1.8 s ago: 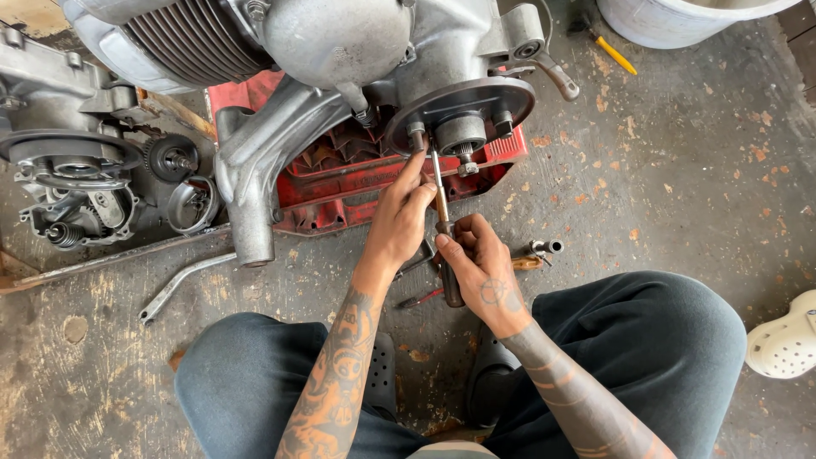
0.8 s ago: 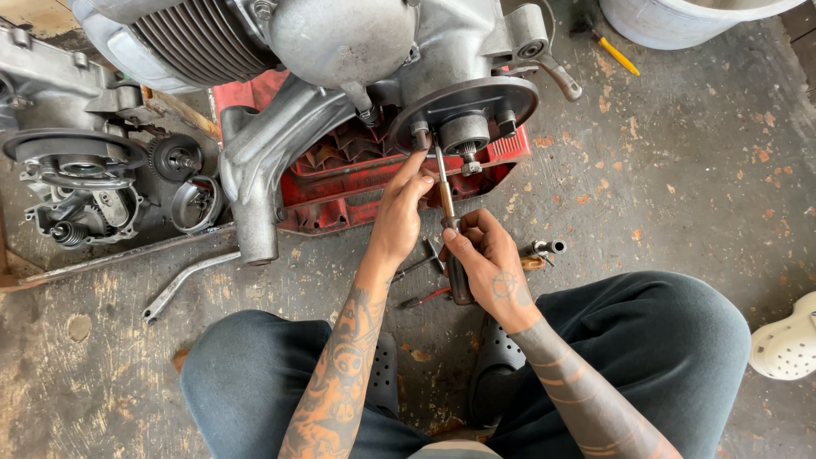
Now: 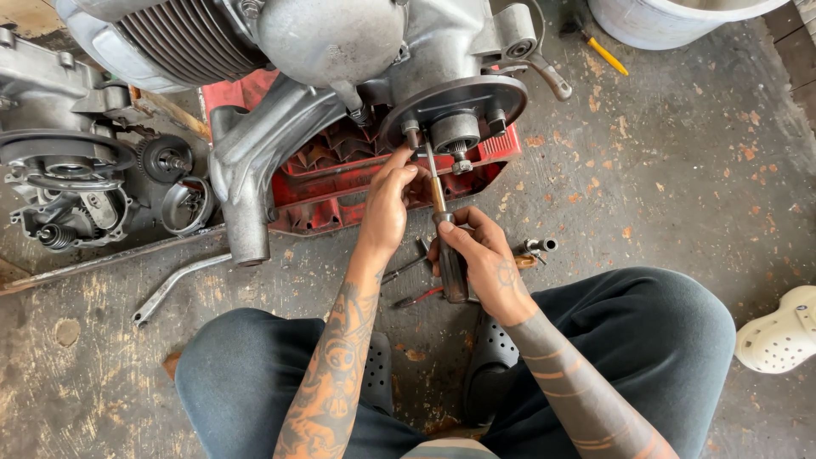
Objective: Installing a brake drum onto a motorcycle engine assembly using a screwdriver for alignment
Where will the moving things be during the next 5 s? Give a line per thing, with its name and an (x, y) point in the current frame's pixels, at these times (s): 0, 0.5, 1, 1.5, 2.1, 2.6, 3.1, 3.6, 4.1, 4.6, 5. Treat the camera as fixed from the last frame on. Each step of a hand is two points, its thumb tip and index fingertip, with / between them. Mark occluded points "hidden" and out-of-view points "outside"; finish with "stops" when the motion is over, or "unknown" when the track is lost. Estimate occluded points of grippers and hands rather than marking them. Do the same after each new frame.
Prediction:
left hand: (412, 169)/(423, 141) (436, 185)/(444, 192) (454, 209)/(460, 214) (457, 202)/(453, 208) (463, 215)/(459, 214) (466, 209)/(459, 213) (471, 213)/(455, 218) (465, 209)/(453, 204) (459, 206)/(459, 196) stops
right hand: (445, 221)/(442, 230) (468, 212)/(439, 224) (469, 208)/(438, 229) (466, 224)/(442, 239) (469, 222)/(440, 239) (470, 220)/(443, 238) (471, 217)/(444, 237) (465, 218)/(444, 235) (471, 216)/(445, 233) stops

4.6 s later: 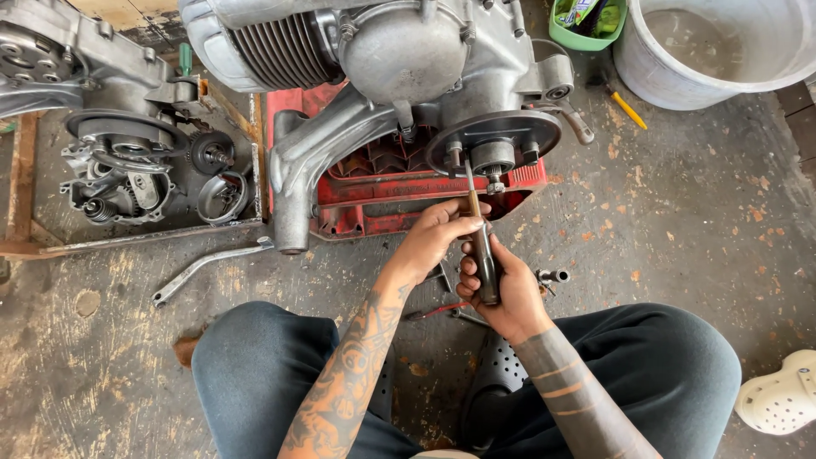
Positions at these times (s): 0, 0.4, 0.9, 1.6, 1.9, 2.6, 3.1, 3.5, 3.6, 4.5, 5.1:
left hand: (485, 224)/(489, 213) (482, 221)/(487, 210) (479, 214)/(480, 213) (476, 208)/(480, 213) (473, 209)/(476, 209) (336, 161)/(312, 128) (342, 155)/(315, 116) stops
right hand: (496, 235)/(468, 247) (497, 234)/(471, 249) (496, 230)/(463, 247) (491, 230)/(463, 239) (481, 243)/(473, 242) (472, 257)/(485, 231) (474, 249)/(481, 206) (475, 243)/(482, 204) (479, 243)/(481, 206) (469, 254)/(485, 206) (487, 239)/(488, 206)

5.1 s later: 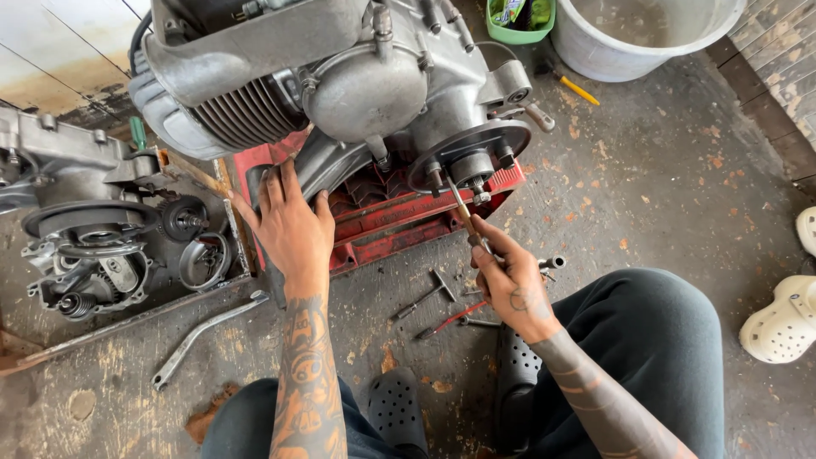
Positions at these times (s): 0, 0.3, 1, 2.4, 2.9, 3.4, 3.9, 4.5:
screwdriver with dark handle and amber neck: (473, 235) (474, 235) (495, 277) (477, 257) (468, 269) (464, 297) (460, 307) (460, 314)
small dark screw: hidden hidden hidden hidden hidden (390, 265) (390, 283) (389, 297)
left hand: (320, 194)/(287, 165) (321, 196)/(287, 166) (406, 263)/(416, 248) (425, 294)/(424, 290) (404, 287)/(407, 281) (382, 280)/(386, 265) (379, 290)/(379, 280) (385, 298)/(385, 288)
right hand: (482, 252)/(476, 219) (486, 247)/(475, 219) (509, 298)/(500, 278) (479, 271)/(481, 259) (472, 283)/(470, 270) (480, 315)/(462, 294) (474, 331)/(459, 300) (473, 336)/(456, 305)

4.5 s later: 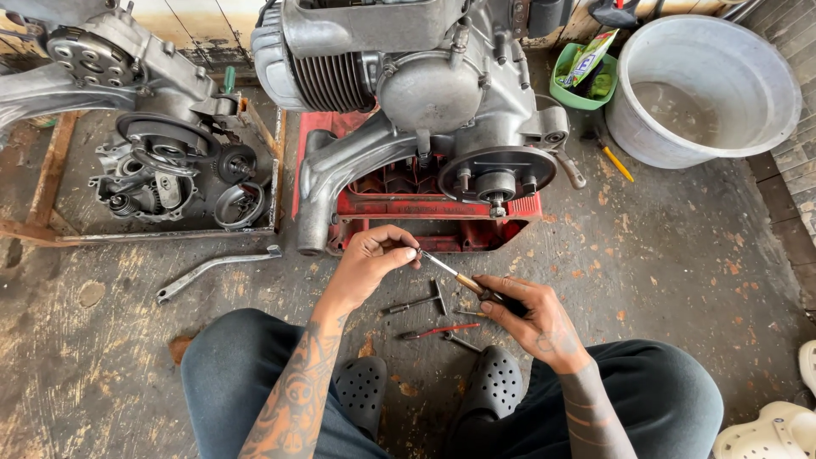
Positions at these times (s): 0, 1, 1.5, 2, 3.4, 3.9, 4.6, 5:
screwdriver with dark handle and amber neck: (476, 287) (472, 289) (474, 283) (494, 270) (689, 264) (625, 248) (612, 248) (600, 240)
small dark screw: (420, 254) (417, 259) (427, 249) (458, 223) (717, 199) (625, 193) (610, 195) (597, 189)
left hand: (415, 253)/(418, 246) (414, 260)/(418, 256) (425, 247)/(427, 239) (454, 221)/(450, 216) (499, 290)/(499, 275) (500, 259)/(499, 246) (493, 257)/(491, 259) (494, 259)/(494, 264)
right hand: (481, 308)/(475, 279) (477, 309)/(474, 281) (481, 305)/(477, 278) (501, 301)/(497, 268) (681, 283)/(692, 258) (622, 268)/(628, 246) (609, 267)/(613, 247) (595, 253)/(603, 234)

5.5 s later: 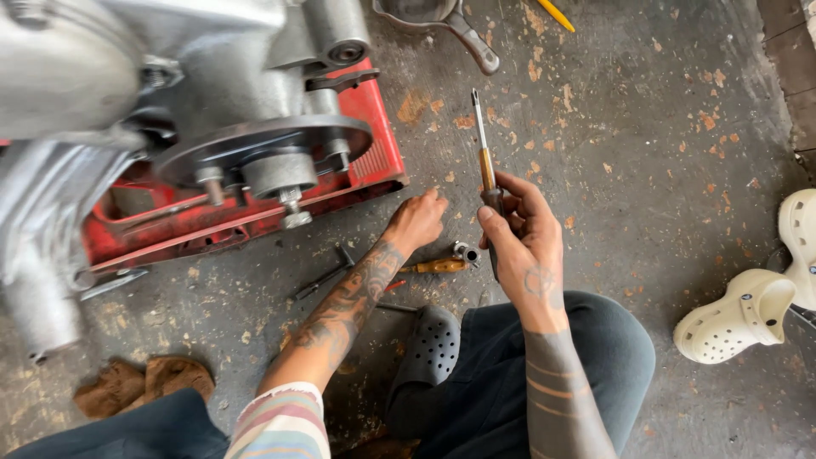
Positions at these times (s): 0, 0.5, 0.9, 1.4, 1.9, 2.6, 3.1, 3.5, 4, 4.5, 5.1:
screwdriver with dark handle and amber neck: (490, 185) (461, 247) (368, 383) outside outside (405, 402) (374, 359) (356, 340) stops
left hand: (436, 216)/(437, 211) (362, 296)/(364, 287) (269, 235)/(254, 219) (225, 237)/(223, 211) (189, 260)/(173, 245) (239, 298)/(249, 263) (299, 267)/(297, 256) (288, 221)/(299, 204) (292, 225)/(299, 208) (286, 222)/(299, 215) (286, 222)/(292, 210)
right hand: (482, 211)/(492, 175) (456, 290)/(468, 243) (367, 437)/(382, 353) outside outside (412, 457)/(407, 378) (386, 412)/(387, 333) (365, 395)/(364, 332) (365, 397)/(364, 336) (365, 395)/(364, 331) (363, 393)/(360, 331)

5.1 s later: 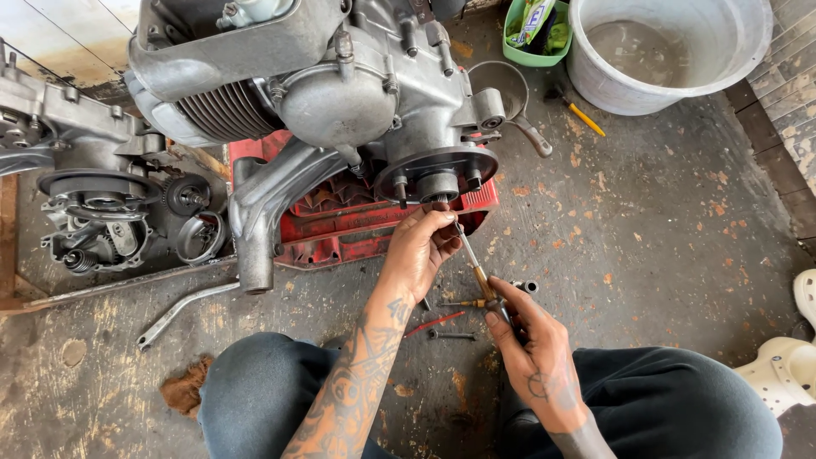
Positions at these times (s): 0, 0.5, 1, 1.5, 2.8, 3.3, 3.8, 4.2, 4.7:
screwdriver with dark handle and amber neck: (487, 288) (489, 283) (491, 280) (493, 276) (480, 252) stops
left hand: (445, 218)/(447, 212) (451, 218)/(453, 213) (450, 212)/(453, 206) (460, 212)/(466, 212) (468, 235)/(457, 188) (470, 237)/(459, 191) (462, 233)/(458, 186) (460, 229)/(456, 184) (467, 237)/(459, 186)
right hand: (493, 322)/(491, 284) (492, 321)/(495, 281) (491, 314)/(497, 273) (494, 312)/(501, 273) (483, 296)/(487, 248) (480, 287)/(486, 238) stops

